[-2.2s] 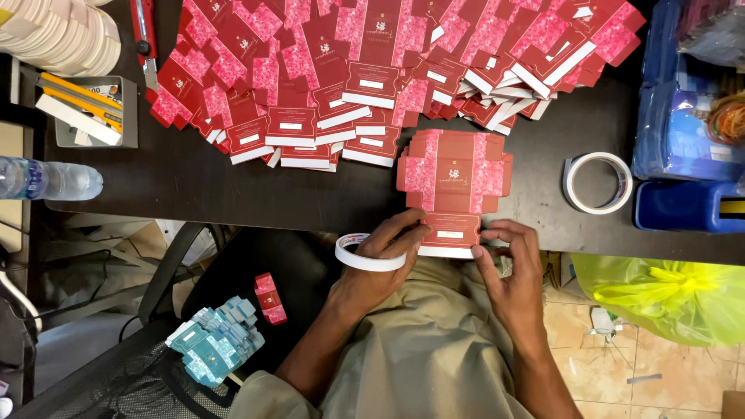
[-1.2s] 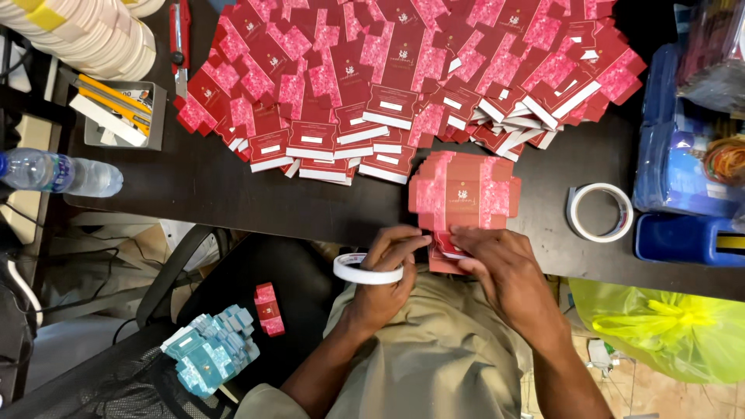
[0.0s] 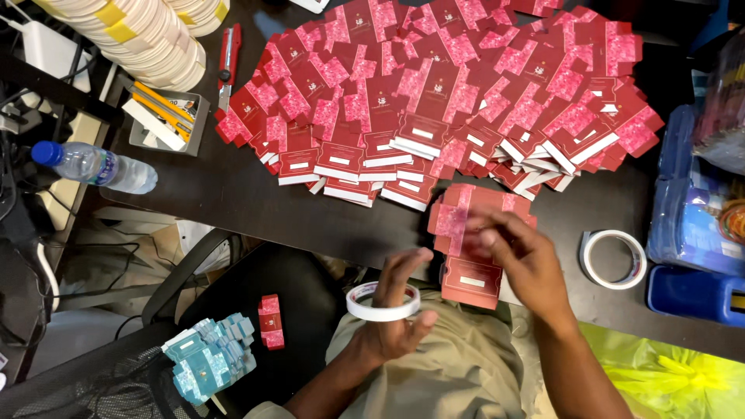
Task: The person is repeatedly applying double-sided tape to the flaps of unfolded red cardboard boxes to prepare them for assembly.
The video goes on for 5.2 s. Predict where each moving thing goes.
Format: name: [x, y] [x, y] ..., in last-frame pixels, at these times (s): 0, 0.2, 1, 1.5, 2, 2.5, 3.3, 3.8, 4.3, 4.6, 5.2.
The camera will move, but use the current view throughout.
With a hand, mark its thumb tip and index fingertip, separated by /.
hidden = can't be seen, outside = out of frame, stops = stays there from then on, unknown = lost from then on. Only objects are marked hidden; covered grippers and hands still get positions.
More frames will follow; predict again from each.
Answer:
white double-sided tape roll: [383, 301] [400, 297] [429, 284] [448, 280] [444, 284] [446, 294] [442, 306] stops
left hand: [436, 305]/[425, 256] [429, 304]/[441, 247] [467, 301]/[482, 253] [441, 275]/[479, 240] [470, 285]/[500, 256] [499, 299]/[509, 294] [495, 301]/[488, 294] stops
right hand: [488, 230]/[477, 205] [457, 296]/[435, 276] [482, 300]/[471, 279] [466, 310]/[477, 291] [473, 297]/[477, 280] [500, 307]/[500, 302] [513, 308]/[507, 293] [511, 306]/[506, 294] [507, 305]/[505, 294] stops

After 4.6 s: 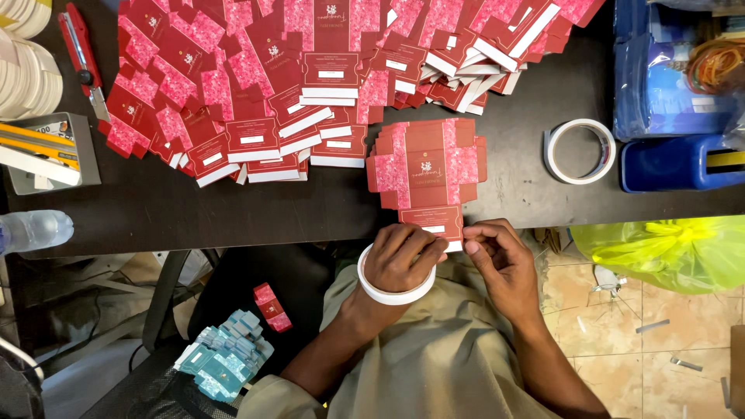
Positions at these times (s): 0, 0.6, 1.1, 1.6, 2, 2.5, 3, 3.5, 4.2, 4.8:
white double-sided tape roll: [396, 275] [396, 275] [348, 259] [347, 259] [350, 261] [337, 261] [342, 271] [327, 276] [374, 275] [383, 276]
flat red cardboard box: [427, 179] [427, 179] [427, 179] [427, 179] [427, 179] [427, 179] [417, 185] [413, 86] [331, 26] [331, 26]
left hand: [447, 248]/[443, 247] [445, 245]/[442, 246] [399, 244]/[414, 234] [394, 241]/[410, 234] [393, 240]/[413, 234] [381, 258]/[405, 235] [393, 259]/[412, 238] [378, 250]/[353, 208] [432, 248]/[429, 235] [422, 241]/[427, 249]
right hand: [470, 242]/[466, 230] [468, 241]/[466, 229] [458, 234]/[467, 228] [455, 235]/[464, 228] [399, 235]/[406, 209] [415, 256]/[412, 206] [417, 270]/[420, 245] [430, 193]/[443, 139] [455, 241]/[451, 239] [469, 240]/[458, 223]

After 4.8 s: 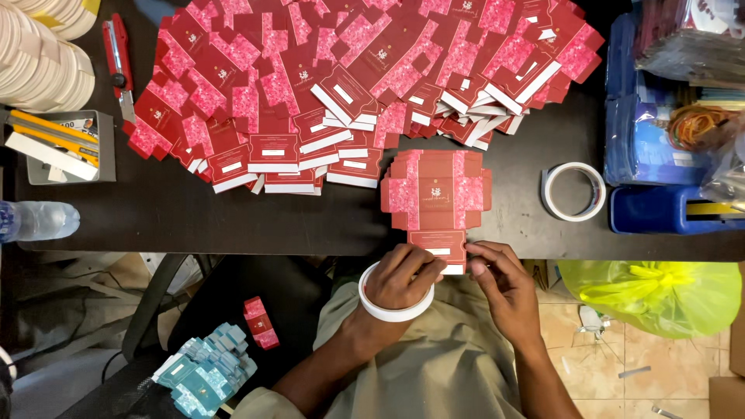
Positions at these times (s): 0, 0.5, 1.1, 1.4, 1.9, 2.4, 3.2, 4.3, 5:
white double-sided tape roll: [396, 292] [400, 292] [393, 290] [356, 276] [356, 277] [359, 277] [350, 287] [372, 300] [400, 291]
flat red cardboard box: [436, 206] [436, 206] [436, 206] [436, 206] [436, 206] [436, 206] [432, 206] [378, 56] [378, 56]
left hand: [434, 262]/[439, 269] [438, 267]/[442, 268] [447, 284]/[441, 263] [401, 260]/[414, 258] [398, 260]/[416, 257] [401, 259]/[416, 256] [396, 268]/[414, 249] [412, 291]/[418, 243] [455, 275]/[449, 268]
right hand: [476, 265]/[466, 248] [474, 266]/[466, 249] [467, 264]/[467, 246] [465, 261]/[468, 244] [463, 262]/[468, 246] [409, 259]/[416, 230] [444, 262]/[424, 235] [429, 288]/[415, 268] [477, 270]/[466, 267]

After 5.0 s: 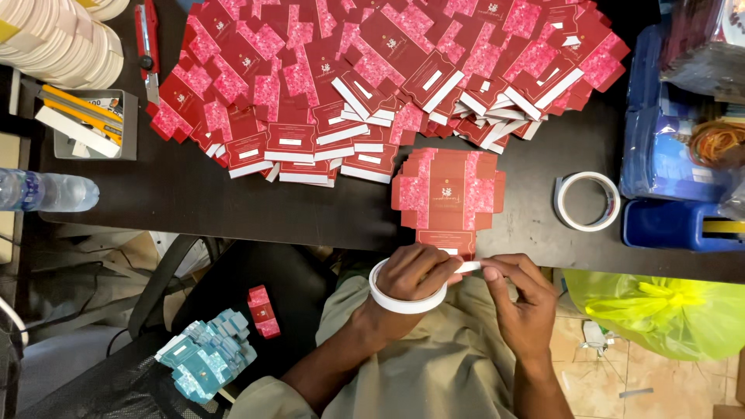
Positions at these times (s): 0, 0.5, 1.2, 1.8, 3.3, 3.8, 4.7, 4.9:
white double-sided tape roll: [407, 285] [411, 286] [411, 287] [408, 289] [368, 271] [369, 274] [385, 268] [387, 263]
flat red cardboard box: [446, 205] [446, 205] [446, 205] [446, 205] [446, 205] [446, 205] [429, 220] [457, 219]
left hand: [463, 273]/[458, 265] [448, 268]/[450, 269] [449, 266]/[449, 269] [455, 266]/[450, 271] [411, 259]/[425, 251] [412, 257]/[425, 249] [429, 280]/[440, 268] [432, 274]/[433, 281]
right hand: [485, 271]/[475, 267] [486, 266]/[478, 248] [474, 266]/[474, 249] [471, 253]/[475, 247] [469, 260]/[476, 250] [420, 257]/[426, 237] [427, 316]/[431, 280] [475, 283]/[480, 245]

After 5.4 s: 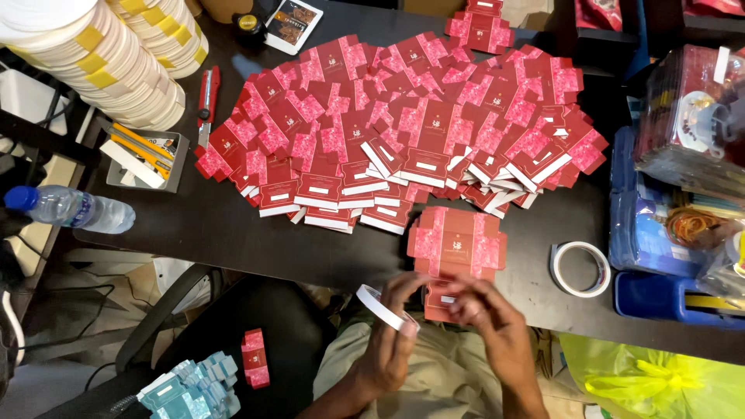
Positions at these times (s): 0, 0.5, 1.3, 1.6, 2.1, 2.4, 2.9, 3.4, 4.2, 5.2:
white double-sided tape roll: [387, 310] [421, 335] [411, 326] [414, 329] [418, 332] [418, 332] [389, 307] [380, 304] [381, 307] [365, 311]
left hand: [403, 321]/[423, 280] [461, 347]/[481, 304] [445, 309]/[454, 309] [449, 312]/[452, 317] [439, 308]/[455, 314] [439, 310]/[456, 315] [440, 306]/[442, 299] [419, 300]/[435, 292] [419, 302]/[436, 294] [401, 296]/[421, 290]
right hand: [477, 298]/[471, 268] [454, 334]/[440, 313] [500, 316]/[513, 287] [485, 323]/[482, 296] [485, 322]/[482, 296] [488, 319]/[480, 296] [480, 310]/[484, 291] [477, 310]/[482, 292] [451, 302]/[462, 280] [438, 310]/[439, 276]

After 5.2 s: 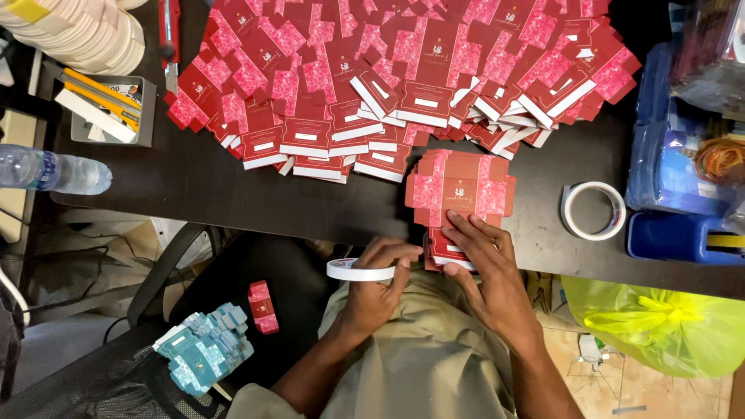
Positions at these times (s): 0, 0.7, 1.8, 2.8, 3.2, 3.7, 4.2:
white double-sided tape roll: [361, 270] [383, 278] [396, 282] [427, 285] [415, 289] [391, 281] [361, 294]
flat red cardboard box: [459, 204] [468, 204] [434, 84] stops
left hand: [399, 253]/[421, 246] [439, 276]/[450, 267] [427, 281]/[450, 245] [469, 298]/[494, 266] [467, 274]/[476, 262] [441, 263]/[444, 252] [409, 270]/[415, 261]
right hand: [439, 266]/[440, 229] [519, 268]/[528, 239] [448, 281]/[434, 251] [461, 287]/[452, 277] [496, 277]/[498, 266] [477, 183]/[472, 168] [426, 109]/[458, 111]

